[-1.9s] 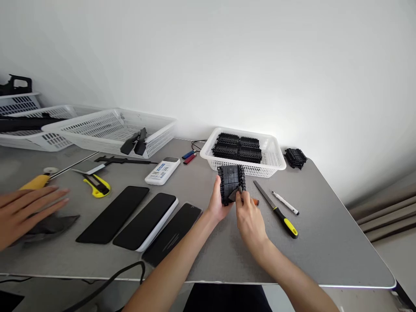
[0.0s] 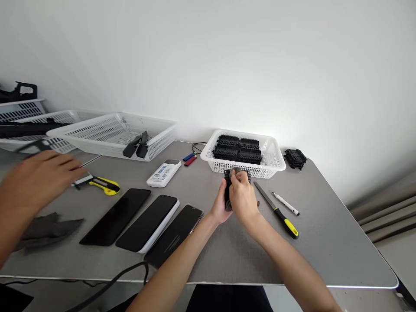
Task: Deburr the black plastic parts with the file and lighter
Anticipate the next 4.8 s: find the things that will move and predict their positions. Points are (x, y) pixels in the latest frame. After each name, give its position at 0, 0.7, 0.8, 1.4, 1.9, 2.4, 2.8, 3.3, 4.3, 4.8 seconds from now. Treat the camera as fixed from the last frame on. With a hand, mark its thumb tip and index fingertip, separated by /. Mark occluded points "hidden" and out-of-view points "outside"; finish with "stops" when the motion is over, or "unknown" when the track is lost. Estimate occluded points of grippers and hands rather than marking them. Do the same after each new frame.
gray cloth: (235, 173) (231, 198) (232, 201) (224, 177) (234, 182) (227, 211) (232, 180) (248, 177) (245, 181) (251, 167)
left hand: (225, 179)/(240, 174) (221, 178)/(239, 183) (221, 178)/(239, 182) unknown
right hand: (237, 183)/(232, 171) (237, 212)/(226, 200) (237, 215)/(228, 211) (232, 190)/(223, 175) (243, 194)/(230, 180) (231, 220)/(218, 217) (242, 192)/(230, 176) (253, 187)/(245, 176) (249, 193)/(240, 181) (259, 176)/(248, 168)

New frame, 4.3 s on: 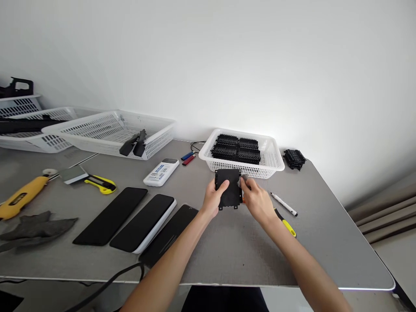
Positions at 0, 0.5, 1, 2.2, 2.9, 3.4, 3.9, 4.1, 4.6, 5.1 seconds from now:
black plastic part: (229, 188) (235, 192) (230, 189) (232, 191) (233, 190) (235, 193) (232, 187) (229, 185) (236, 180) (242, 183)
gray cloth: (242, 181) (249, 168) (233, 202) (250, 175) (227, 197) (245, 171) (226, 202) (230, 204) (246, 195) (253, 165)
left hand: (230, 180)/(229, 176) (230, 181)/(234, 177) (223, 178)/(228, 179) (224, 179)/(229, 176) (214, 179)/(228, 176) (217, 180)/(231, 176) (211, 179)/(227, 175) (214, 178)/(225, 173) (237, 189)/(230, 179) (235, 188)/(234, 179)
right hand: (247, 193)/(238, 181) (257, 176)/(246, 168) (242, 211)/(230, 211) (256, 185)/(245, 177) (237, 209)/(224, 210) (249, 178)/(239, 173) (238, 212)/(223, 215) (242, 217)/(226, 216) (253, 183)/(252, 179) (259, 170)/(255, 170)

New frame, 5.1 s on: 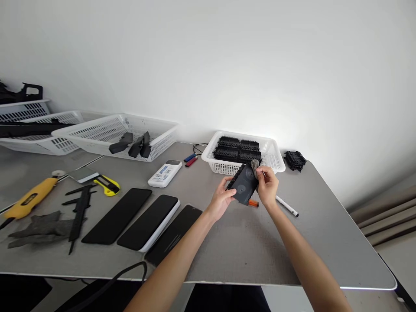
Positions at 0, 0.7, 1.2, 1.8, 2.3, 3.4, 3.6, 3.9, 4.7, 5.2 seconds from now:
black plastic part: (244, 184) (238, 190) (229, 187) (232, 187) (230, 184) (242, 181) (238, 178) (240, 178) (248, 182) (251, 184)
gray cloth: (255, 166) (251, 172) (247, 193) (246, 177) (262, 210) (247, 220) stops
white marker pen: (287, 206) (287, 206) (287, 206) (287, 206) (287, 206) (287, 206) (281, 200) (280, 185) (273, 207) (267, 206)
left hand: (237, 189)/(235, 179) (240, 188)/(236, 177) (234, 183)/(229, 176) (235, 185)/(231, 176) (234, 184)/(229, 175) (239, 187)/(238, 181) (236, 184)/(235, 180) (237, 185)/(237, 181) (241, 190)/(243, 183) (244, 192)/(245, 184)
right hand: (260, 171)/(256, 171) (252, 180)/(245, 173) (251, 201)/(244, 204) (248, 188)/(239, 181) (258, 195)/(251, 199) (262, 191)/(263, 189) (278, 200)/(283, 201) (276, 187)/(276, 190) (257, 197)/(254, 196) (253, 198)/(251, 199)

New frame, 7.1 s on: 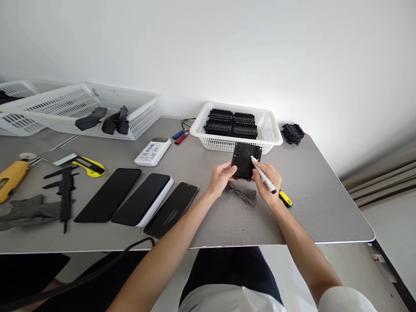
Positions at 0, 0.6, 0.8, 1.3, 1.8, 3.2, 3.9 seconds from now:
black plastic part: (246, 161) (250, 164) (250, 165) (237, 157) (238, 160) (217, 113) (219, 109)
white marker pen: (263, 175) (263, 170) (262, 170) (284, 159) (273, 173) (270, 181) (270, 181)
left hand: (238, 166)/(241, 162) (243, 171)/(246, 164) (243, 172)/(245, 165) (232, 161)/(233, 160) (229, 161)/(233, 161) (210, 112)/(210, 110) (222, 122)/(222, 118)
right hand: (255, 172)/(250, 165) (258, 170)/(256, 157) (257, 171)/(254, 158) (273, 164)/(281, 150) (274, 178)/(269, 174) (226, 111)/(230, 113) (289, 123)/(296, 117)

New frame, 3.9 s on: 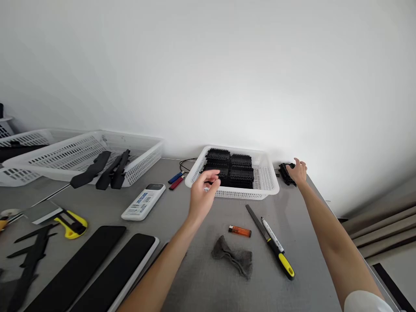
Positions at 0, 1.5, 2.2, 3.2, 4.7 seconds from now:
black plastic part: (289, 172) (303, 183) (332, 196) (329, 198) (326, 199)
dark smartphone: (164, 253) (164, 253) (164, 253) (157, 286) (153, 292)
left hand: (219, 180)/(220, 174) (172, 288)/(174, 267) (173, 276)/(164, 256) (165, 301)/(146, 280) outside/(140, 311)
right hand: (287, 165)/(293, 159) (299, 186)/(303, 183) (330, 207)/(332, 202) (331, 208)/(332, 205) (327, 207)/(329, 205)

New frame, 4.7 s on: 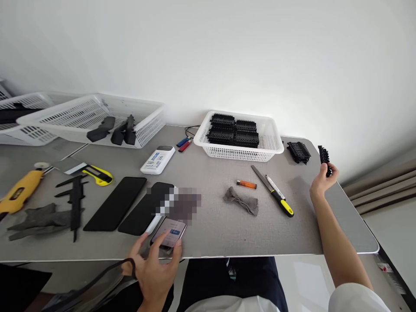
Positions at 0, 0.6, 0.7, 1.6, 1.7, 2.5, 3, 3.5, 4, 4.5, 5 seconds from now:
left hand: (175, 239)/(167, 234) (175, 239)/(163, 234) (175, 239)/(164, 234) (192, 215)/(183, 206) (193, 214)/(184, 205) (188, 232)/(183, 221) (184, 232)/(176, 222) (178, 239)/(160, 229) (175, 240)/(161, 230) (176, 239)/(161, 229) (181, 233)/(167, 224)

